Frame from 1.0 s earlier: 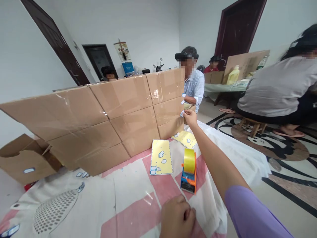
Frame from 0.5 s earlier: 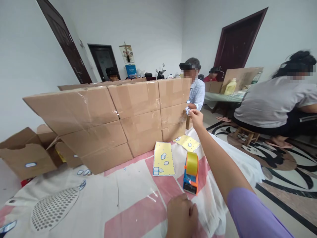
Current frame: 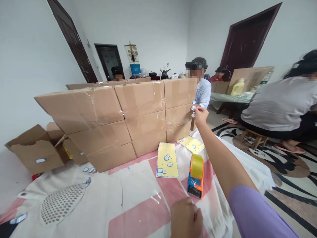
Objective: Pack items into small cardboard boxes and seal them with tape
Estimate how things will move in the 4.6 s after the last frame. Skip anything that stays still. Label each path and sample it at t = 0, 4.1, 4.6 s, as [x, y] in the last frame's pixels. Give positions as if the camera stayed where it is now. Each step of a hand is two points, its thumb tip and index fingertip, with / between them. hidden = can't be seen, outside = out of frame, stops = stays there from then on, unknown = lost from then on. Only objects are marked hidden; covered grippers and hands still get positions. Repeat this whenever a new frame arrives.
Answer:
red snack packet: hidden [16, 168] [43, 230]
left hand: [195, 211]/[196, 222] [23, 166]/[24, 167] [32, 196]/outside

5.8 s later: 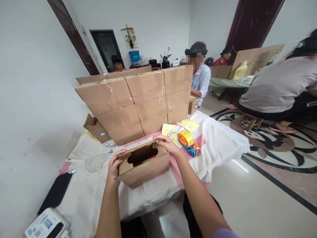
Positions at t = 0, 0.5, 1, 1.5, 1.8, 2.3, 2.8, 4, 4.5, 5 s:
orange and blue tape dispenser with yellow tape: [189, 143] [189, 143] [189, 143] [189, 143] [186, 142] [183, 145] [182, 145] [178, 151] stops
left hand: [121, 159]/[123, 151] [126, 156]/[126, 154] [121, 151]/[124, 146] [131, 160]/[129, 150] [130, 161]/[128, 151] [150, 164]/[148, 164] [152, 166]/[147, 165] unknown
right hand: [156, 143]/[153, 141] [167, 159]/[157, 140] [160, 154]/[156, 139] [167, 150]/[163, 136] [186, 139]/[190, 130] [184, 143]/[189, 131] [184, 142]/[188, 132] [187, 104]/[187, 103] [189, 112]/[188, 111] [188, 119]/[186, 121]

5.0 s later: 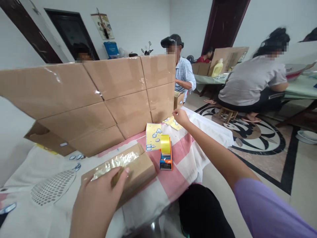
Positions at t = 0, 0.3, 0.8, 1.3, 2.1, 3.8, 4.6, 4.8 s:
small cardboard box: [121, 173] [122, 176] [118, 182] stops
orange and blue tape dispenser with yellow tape: [166, 153] [165, 154] [164, 151] [187, 164] [179, 160] [176, 147] [175, 161] [175, 161]
strip of clear tape: hidden hidden hidden hidden hidden [162, 182] [140, 196] [144, 172]
left hand: [123, 174]/[123, 173] [125, 181]/[124, 176] [139, 181]/[135, 171] [187, 175]/[186, 184] [177, 192]/[175, 197] [165, 182]/[162, 174] [137, 197]/[130, 189] [128, 192]/[128, 191]
right hand: [174, 116]/[172, 118] [165, 141]/[168, 147] [164, 148]/[162, 147] [200, 157]/[196, 168] [191, 153]/[188, 164] [178, 140]/[179, 147] [142, 195]/[143, 200] [149, 169]/[153, 173]

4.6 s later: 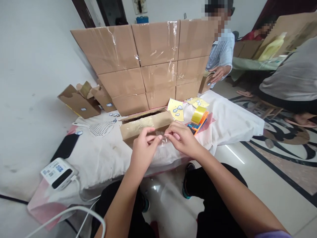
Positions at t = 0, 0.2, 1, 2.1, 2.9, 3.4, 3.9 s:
strip of clear tape: [163, 138] [169, 122] [151, 118] [145, 123] [145, 123] [145, 123] hidden
blue-bordered white label sticker: hidden hidden hidden hidden hidden [176, 111] [174, 120]
left hand: [162, 137]/[156, 132] [155, 132]/[155, 133] [155, 131]/[153, 121] unknown
right hand: [167, 133]/[168, 137] [177, 113]/[179, 119] [158, 116]/[164, 107] [178, 103]/[177, 98] [176, 112]/[175, 110] [177, 112]/[177, 109] [174, 122]/[175, 120]

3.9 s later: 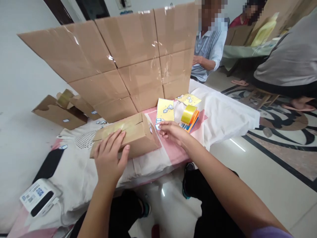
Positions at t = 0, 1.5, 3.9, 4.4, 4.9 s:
small cardboard box: [126, 138] [132, 137] [197, 106] [222, 93] [201, 76]
blue-bordered white label sticker: [158, 126] [161, 135] hidden hidden [206, 76]
left hand: [128, 145]/[127, 131] [137, 147]/[135, 133] unknown
right hand: [158, 128]/[161, 125] [158, 134]/[160, 134] [229, 147]/[274, 103] [225, 104]/[249, 89] [201, 94]/[208, 82]

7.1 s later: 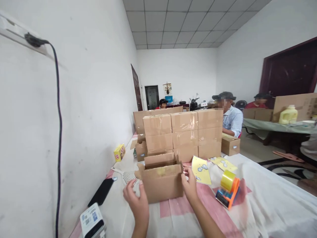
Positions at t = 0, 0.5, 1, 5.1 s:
left hand: [140, 183]/[137, 180] [143, 176]/[145, 175] unknown
right hand: [183, 173]/[182, 172] [185, 169]/[183, 165] [188, 168]/[186, 166] unknown

